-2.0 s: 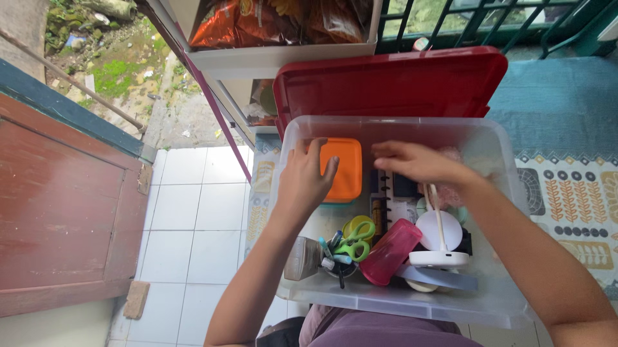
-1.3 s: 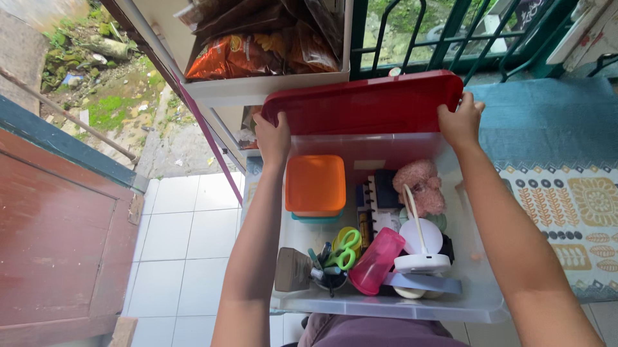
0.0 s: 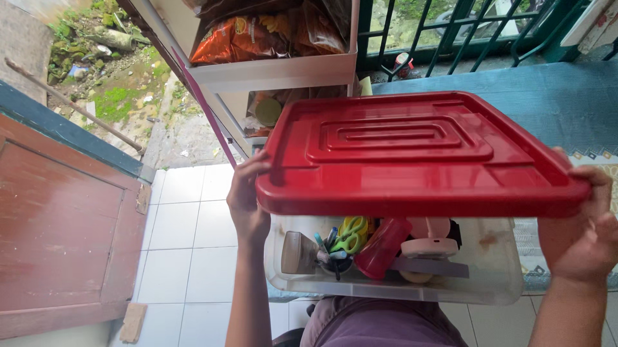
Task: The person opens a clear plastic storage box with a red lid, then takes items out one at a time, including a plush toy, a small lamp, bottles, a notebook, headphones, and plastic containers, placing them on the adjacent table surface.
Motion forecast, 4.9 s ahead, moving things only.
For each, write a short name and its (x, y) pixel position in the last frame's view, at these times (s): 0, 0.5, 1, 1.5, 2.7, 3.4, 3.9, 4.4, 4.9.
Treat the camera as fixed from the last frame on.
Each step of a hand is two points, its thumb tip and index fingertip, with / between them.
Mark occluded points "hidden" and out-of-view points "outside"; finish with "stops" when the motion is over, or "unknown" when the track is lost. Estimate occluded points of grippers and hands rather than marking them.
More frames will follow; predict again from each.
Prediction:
red plastic lid: (401, 149) (388, 163) (385, 184) (378, 197) (377, 203) (420, 190) (403, 194) (402, 192) (395, 198)
clear plastic storage box with yellow latches: (391, 246) (391, 246) (391, 246) hidden (407, 211) (473, 187) (449, 187) (442, 185) (433, 195)
left hand: (274, 186)/(268, 167) (289, 220)/(262, 184) (277, 248)/(259, 219) (243, 269)/(252, 233) (316, 174)/(318, 148) (492, 183)/(491, 144) (506, 194)/(477, 177) (508, 206)/(482, 185) (508, 202)/(482, 183)
right hand: (598, 210)/(575, 170) (531, 230)/(534, 201) (519, 269)/(526, 216) (501, 276)/(508, 237) (481, 211)/(478, 185) (511, 229)/(505, 201) (481, 207)/(468, 188) (483, 208)/(450, 206) (475, 195)/(451, 191)

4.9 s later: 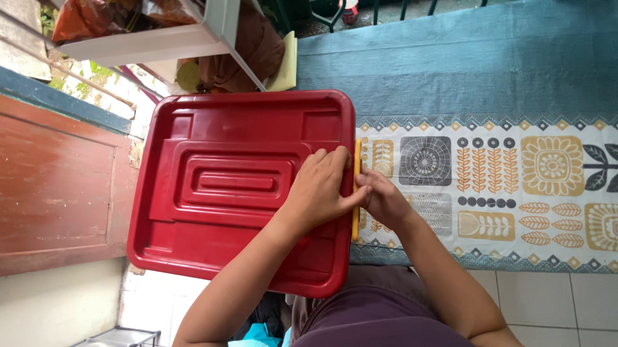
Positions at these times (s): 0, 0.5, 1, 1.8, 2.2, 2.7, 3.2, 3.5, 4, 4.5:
red plastic lid: (241, 187) (243, 184) (215, 185) (171, 181) (163, 181) (165, 180) (216, 188) (291, 192) (269, 226) outside
clear plastic storage box with yellow latches: (247, 193) (240, 194) (191, 194) (146, 189) (137, 186) (137, 185) (189, 196) (279, 199) (254, 234) outside
left hand: (367, 191)/(343, 169) (195, 176)/(171, 151) (162, 196)/(152, 166) (163, 206)/(168, 179) (162, 208)/(145, 167) (163, 205)/(149, 165) (174, 192)/(164, 156) (177, 177)/(186, 167) (147, 189)/(158, 179) (277, 308)/(283, 292)
right hand: (362, 175)/(345, 169) (380, 170)/(369, 169) (211, 190)/(222, 158) (141, 183)/(135, 160) (134, 138)/(159, 147) (129, 138)/(151, 144) (336, 114)/(343, 93) (404, 180)/(431, 189) (382, 220)/(388, 221) outside

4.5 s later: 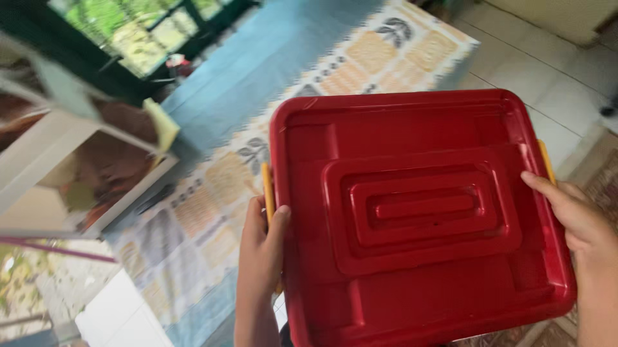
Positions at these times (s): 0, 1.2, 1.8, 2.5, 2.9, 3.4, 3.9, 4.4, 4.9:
red plastic lid: (420, 210) (453, 233) (456, 240) (427, 210) (399, 176) (391, 157) (398, 151) (386, 159) (399, 175)
clear plastic storage box with yellow latches: (420, 217) (452, 235) (454, 242) (426, 212) (399, 178) (395, 165) (398, 159) (390, 166) (406, 181)
left hand: (284, 207)/(282, 203) (433, 206)/(421, 196) (438, 213)/(426, 197) (441, 242)/(447, 238) (418, 204)/(415, 192) (389, 190)/(388, 171) (394, 185)/(394, 165) (392, 178)/(378, 159) (410, 196)/(399, 179)
right hand: (529, 177)/(519, 183) (491, 248)/(491, 263) (491, 261)/(495, 276) (449, 229)/(464, 236) (408, 190)/(421, 188) (385, 193)/(384, 190) (386, 218)/(384, 223) (408, 203)/(406, 203) (419, 214)/(417, 214)

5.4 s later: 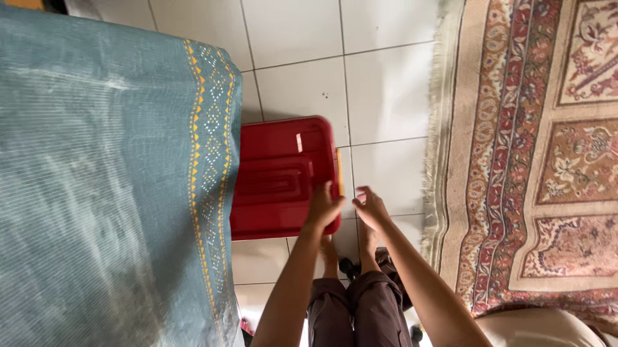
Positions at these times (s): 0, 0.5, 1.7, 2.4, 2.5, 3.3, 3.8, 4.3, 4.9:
red plastic lid: (275, 180) (324, 172) (335, 174) (411, 302) (430, 329) hidden outside outside outside
clear plastic storage box with yellow latches: (282, 181) (325, 176) (335, 178) (410, 296) (425, 307) hidden outside outside outside
left hand: (358, 186)/(334, 163) (353, 172)/(341, 141) (280, 184)/(263, 171) (257, 333)/(256, 309) outside outside outside outside outside
right hand: (342, 193)/(349, 178) (382, 169)/(398, 164) (393, 175)/(396, 172) (538, 255)/(534, 247) (573, 251)/(567, 237) unknown

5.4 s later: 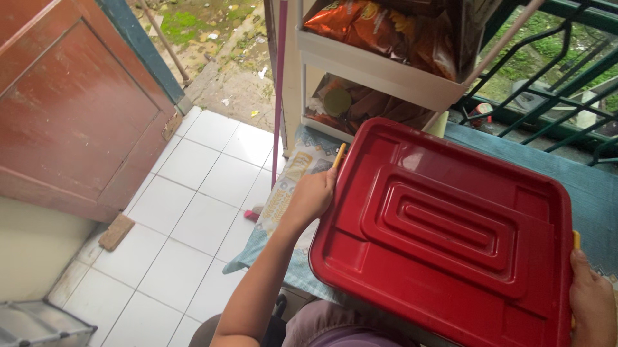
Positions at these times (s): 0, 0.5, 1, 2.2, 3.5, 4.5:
red plastic lid: (444, 231) (441, 226) (446, 221) (454, 244) (491, 251) (446, 239)
clear plastic storage box with yellow latches: (440, 239) (440, 237) (447, 231) (428, 245) (386, 234) hidden
left hand: (333, 168)/(331, 185) (333, 164)/(333, 186) (335, 183)/(342, 197) outside (524, 296)/(531, 272) (321, 217)/(309, 213)
right hand: (584, 256)/(570, 270) (589, 248)/(582, 264) (605, 247)/(592, 258) (549, 274)/(528, 272) (492, 278)/(484, 281) (536, 327)/(529, 311)

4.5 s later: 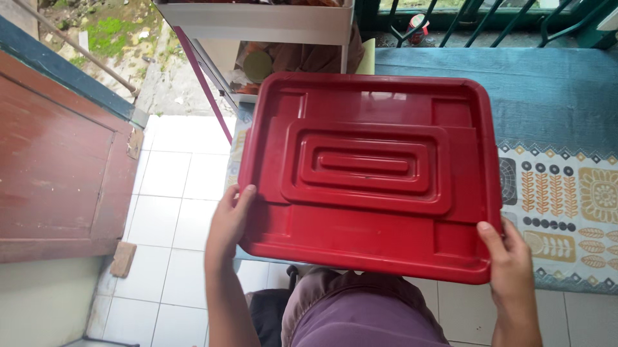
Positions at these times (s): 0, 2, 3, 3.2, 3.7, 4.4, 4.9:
red plastic lid: (365, 169) (356, 70) (347, 78) (349, 73) stops
left hand: (250, 187)/(246, 187) (135, 67)/(192, 84) (244, 70)/(245, 88) (253, 79)/(242, 76) (264, 90)/(238, 68) stops
right hand: (485, 224)/(481, 211) (585, 91)/(576, 95) (464, 65)/(475, 91) (454, 75)/(470, 86) (448, 86)/(470, 83) stops

